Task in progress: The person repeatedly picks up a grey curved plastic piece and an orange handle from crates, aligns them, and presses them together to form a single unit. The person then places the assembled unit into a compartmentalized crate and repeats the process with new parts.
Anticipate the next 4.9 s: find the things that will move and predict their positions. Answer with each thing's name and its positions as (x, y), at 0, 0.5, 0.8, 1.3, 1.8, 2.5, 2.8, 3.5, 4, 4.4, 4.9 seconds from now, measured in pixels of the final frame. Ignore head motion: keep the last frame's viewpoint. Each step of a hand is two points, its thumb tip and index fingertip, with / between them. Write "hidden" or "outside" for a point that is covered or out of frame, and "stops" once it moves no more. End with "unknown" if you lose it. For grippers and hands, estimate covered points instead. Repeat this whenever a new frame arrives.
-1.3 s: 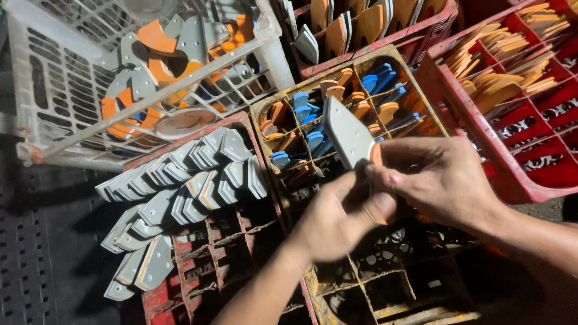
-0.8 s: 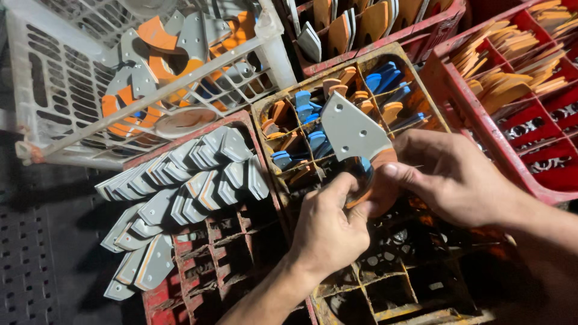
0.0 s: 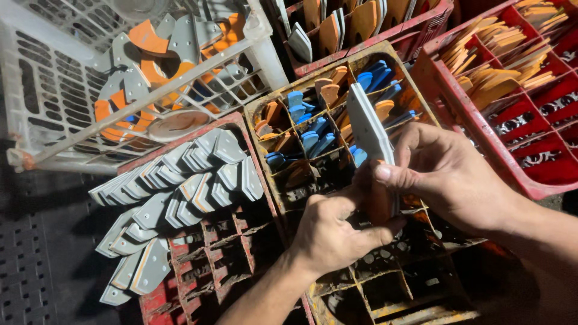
stack of grey and orange curved plastic pieces: (376, 149) (368, 138) (371, 149) (379, 155) (375, 160) (566, 72) outside outside (499, 140) (480, 129) (445, 129)
left hand: (393, 230)/(381, 206) (381, 206)/(364, 187) (383, 206)/(371, 208) (388, 216)/(364, 229) (384, 211)/(362, 226) (367, 160)/(368, 153) (404, 136)/(397, 128) (411, 129)/(411, 129) (453, 144)/(467, 125) (444, 183)/(410, 150) (400, 186)/(384, 158)
right hand: (388, 173)/(402, 172) (384, 179)/(378, 155) (393, 176)/(373, 157) (394, 169)/(366, 157) (388, 174)/(367, 151) (524, 89)/(534, 31) outside (567, 95)/(573, 50) (478, 164)/(446, 131) (437, 165)/(416, 134) (414, 150)/(402, 134)

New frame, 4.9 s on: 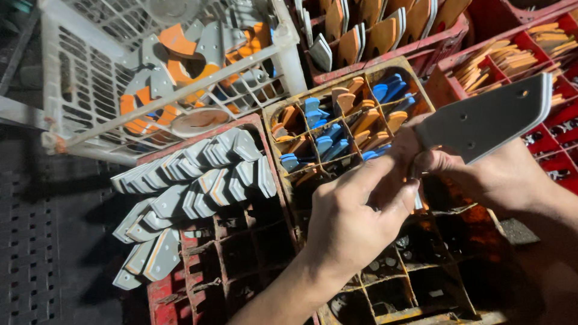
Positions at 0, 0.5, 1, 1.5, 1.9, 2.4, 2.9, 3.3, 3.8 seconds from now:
stack of grey and orange curved plastic pieces: (456, 135) (448, 141) (447, 137) (452, 127) (448, 133) (448, 143) (419, 125) (407, 138) (457, 152)
left hand: (411, 187)/(396, 159) (415, 188)/(401, 167) (413, 182)/(406, 151) (417, 180)/(407, 146) (415, 182)/(411, 158) (412, 183)/(408, 154) (402, 190)/(397, 143) (378, 189)/(372, 150) (435, 207)/(432, 204)
right hand: (424, 155)/(413, 140) (419, 163)/(409, 137) (416, 167)/(412, 144) (419, 164)/(414, 137) (413, 166)/(409, 147) (416, 170)/(409, 145) (413, 156)/(414, 122) (409, 175)/(406, 141) (443, 179)/(410, 134)

